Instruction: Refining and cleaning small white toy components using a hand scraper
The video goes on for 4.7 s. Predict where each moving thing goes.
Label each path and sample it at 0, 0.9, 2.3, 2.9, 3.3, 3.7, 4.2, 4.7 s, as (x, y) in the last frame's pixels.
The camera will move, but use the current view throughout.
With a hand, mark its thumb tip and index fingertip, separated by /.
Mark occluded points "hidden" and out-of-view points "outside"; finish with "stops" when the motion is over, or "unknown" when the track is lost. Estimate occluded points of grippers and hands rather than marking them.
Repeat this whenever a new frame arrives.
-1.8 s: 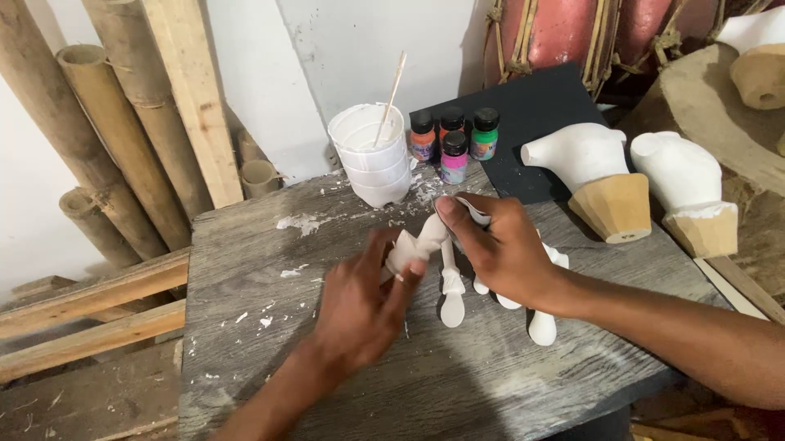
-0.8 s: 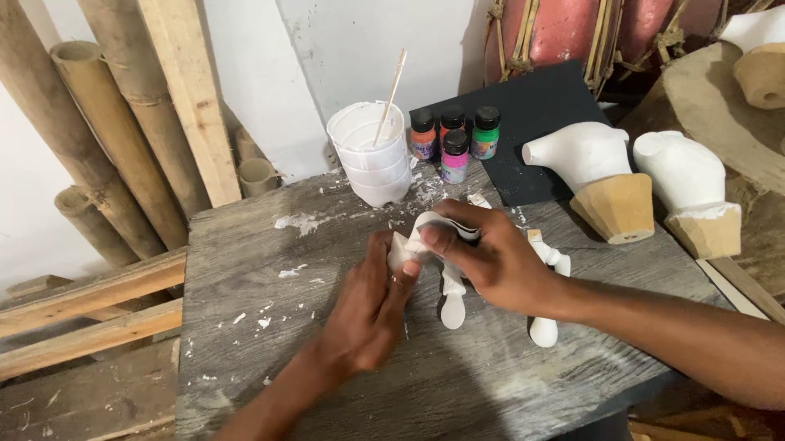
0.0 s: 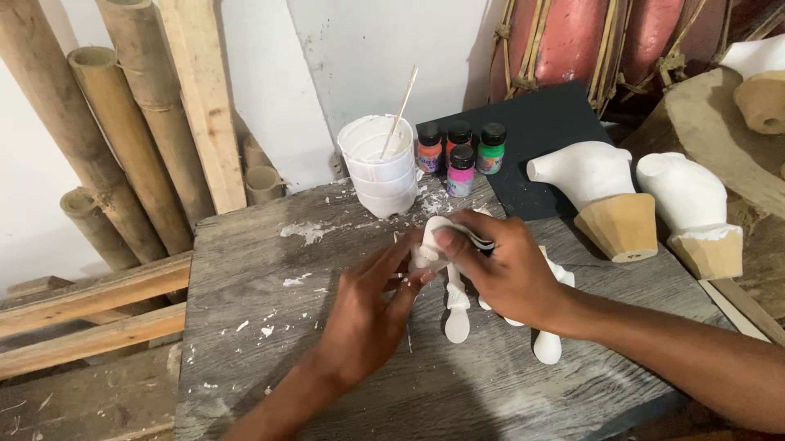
white carved toy arm piece: (426, 254) (432, 263) (427, 272) (432, 266) (425, 279) (423, 283) (428, 274) (430, 264)
folded gray sandpaper: (466, 234) (470, 240) (463, 253) (470, 246) (466, 242) (467, 248) (466, 236) (473, 232)
left hand: (422, 275)/(423, 231) (426, 274)/(437, 242) (423, 278)/(429, 247) (416, 281)/(431, 245) (419, 267)/(440, 284) (420, 272)/(441, 259) (424, 274)/(436, 246) (419, 277)/(432, 246)
right hand: (440, 235)/(435, 246) (436, 245)/(420, 221) (438, 253)/(431, 223) (454, 242)/(437, 230) (441, 243)/(423, 227) (439, 245)/(438, 224) (441, 223)/(422, 223) (449, 226)/(432, 227)

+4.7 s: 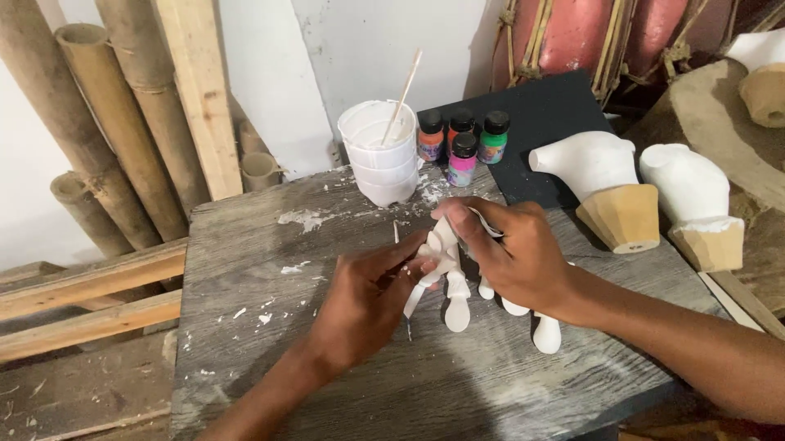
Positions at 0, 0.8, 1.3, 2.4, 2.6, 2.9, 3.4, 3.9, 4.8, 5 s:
folded gray sandpaper: (481, 222) (481, 223) (487, 226) (481, 229) (478, 233) (483, 231) (490, 219) (477, 234) (486, 230) (482, 242)
left hand: (425, 267)/(438, 235) (427, 267)/(432, 229) (436, 271)/(443, 241) (431, 264)/(444, 234) (433, 266)/(443, 227) (431, 265)/(445, 242) (439, 266)/(443, 225) (431, 257)/(443, 228) (444, 267)/(449, 263) (442, 266)/(442, 283)
right hand: (457, 215)/(438, 216) (454, 215)/(434, 217) (461, 217)/(442, 223) (448, 230)/(430, 212) (448, 234)/(434, 217) (453, 229)/(441, 226) (464, 207)/(437, 223) (444, 233)/(432, 219) (461, 219)/(436, 219) (447, 240)/(439, 225)

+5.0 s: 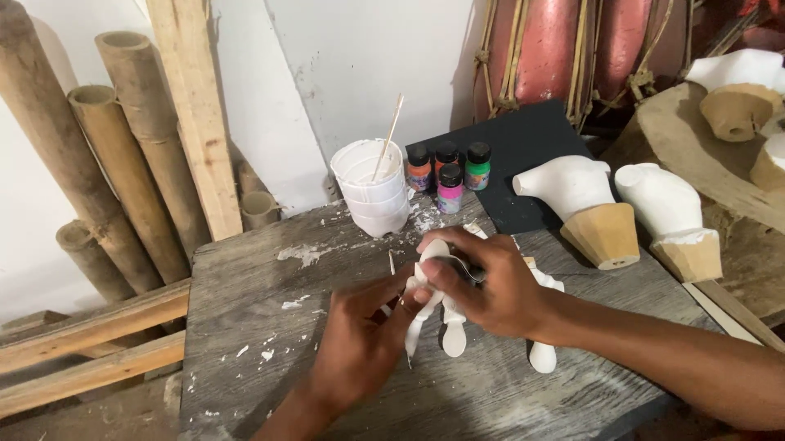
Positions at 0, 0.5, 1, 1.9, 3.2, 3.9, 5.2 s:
white carved toy arm piece: (424, 289) (433, 306) (420, 292) (430, 277) (397, 261) (395, 278) (393, 282)
folded gray sandpaper: (462, 267) (463, 259) (452, 261) (471, 243) (451, 240) (453, 270) (437, 296)
left hand: (427, 292)/(429, 309) (427, 293)/(430, 333) (414, 281)/(415, 308) (434, 293)/(434, 280) (421, 291)/(394, 247) (417, 294)/(389, 269) (406, 294)/(390, 269)
right hand: (429, 268)/(423, 254) (441, 251)/(441, 270) (427, 268)/(418, 254) (447, 233)/(456, 271) (448, 244)/(446, 246) (438, 274)/(432, 262) (457, 283)/(421, 274)

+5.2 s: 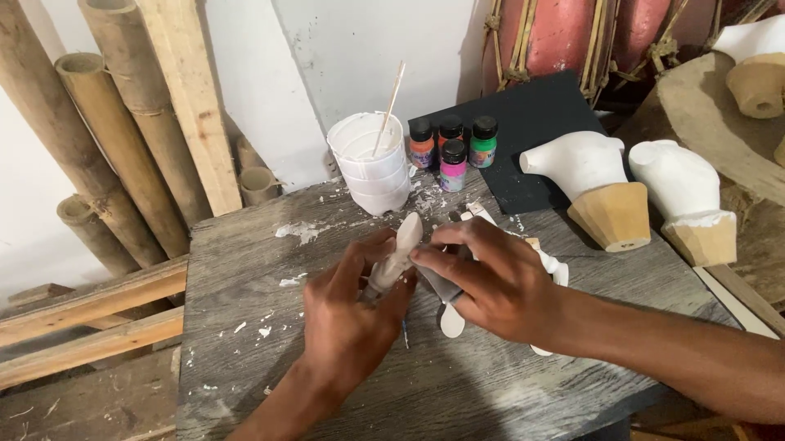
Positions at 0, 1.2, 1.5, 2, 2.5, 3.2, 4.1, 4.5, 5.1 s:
folded gray sandpaper: (439, 277) (435, 291) (439, 288) (437, 288) (437, 303) (447, 262) (435, 275) (436, 270) (436, 280)
left hand: (407, 274)/(390, 247) (405, 279)/(389, 253) (410, 276)/(390, 252) (407, 277)/(391, 248) (407, 283)/(395, 249) (415, 273)/(382, 241) (406, 262)/(395, 237) (407, 259)/(396, 233) (407, 267)/(397, 239)
right hand: (460, 263)/(423, 254) (452, 270)/(416, 258) (449, 273)/(420, 253) (449, 279)/(418, 252) (436, 290)/(414, 261) (447, 240)/(436, 238) (439, 263)/(421, 255) stops

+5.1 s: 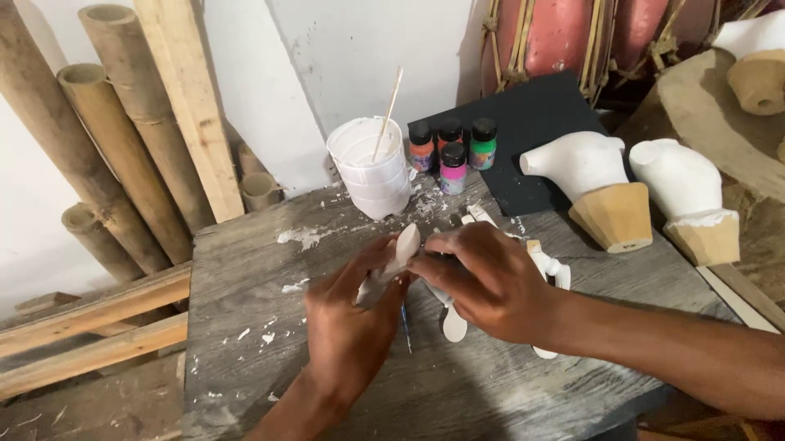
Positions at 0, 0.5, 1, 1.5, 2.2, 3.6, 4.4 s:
folded gray sandpaper: (435, 284) (454, 252) (458, 251) (456, 265) (444, 266) (446, 272) (446, 273)
right hand: (435, 263)/(417, 260) (433, 249)/(419, 251) (432, 249)/(420, 245) (436, 257)/(427, 255) (451, 255)/(428, 254) (436, 263)/(429, 263) (437, 262)/(427, 259)

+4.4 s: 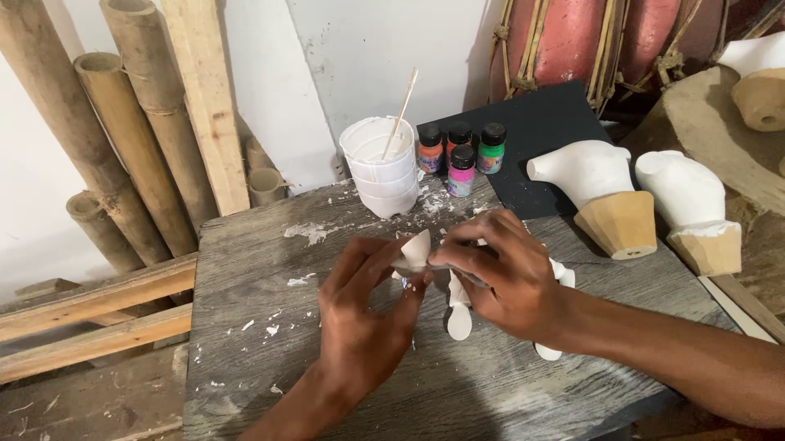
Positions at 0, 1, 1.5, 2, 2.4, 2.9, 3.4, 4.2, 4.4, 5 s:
white carved toy arm piece: (413, 254) (418, 257) (416, 257) (418, 253) (406, 246) (418, 258) (416, 267) (415, 274) (419, 273) (419, 281)
folded gray sandpaper: (456, 269) (470, 264) (471, 263) (472, 271) (485, 255) (461, 251) (455, 259) (458, 248) (460, 252) (459, 259)
left hand: (422, 271)/(415, 240) (427, 272)/(417, 240) (425, 274)/(417, 240) (426, 273)/(418, 237) (402, 253)/(412, 220) (408, 262)/(430, 239) (424, 268)/(423, 283) (435, 280)/(440, 240) (438, 282)/(446, 248) (440, 283)/(454, 266)
right hand: (447, 258)/(438, 255) (454, 250)/(441, 246) (451, 251)/(439, 250) (450, 259)/(436, 259) (460, 258)/(452, 242) (431, 264)/(422, 237) (435, 267)/(420, 251) (437, 255)/(424, 230) (442, 254)/(426, 238) (442, 266)/(430, 243)

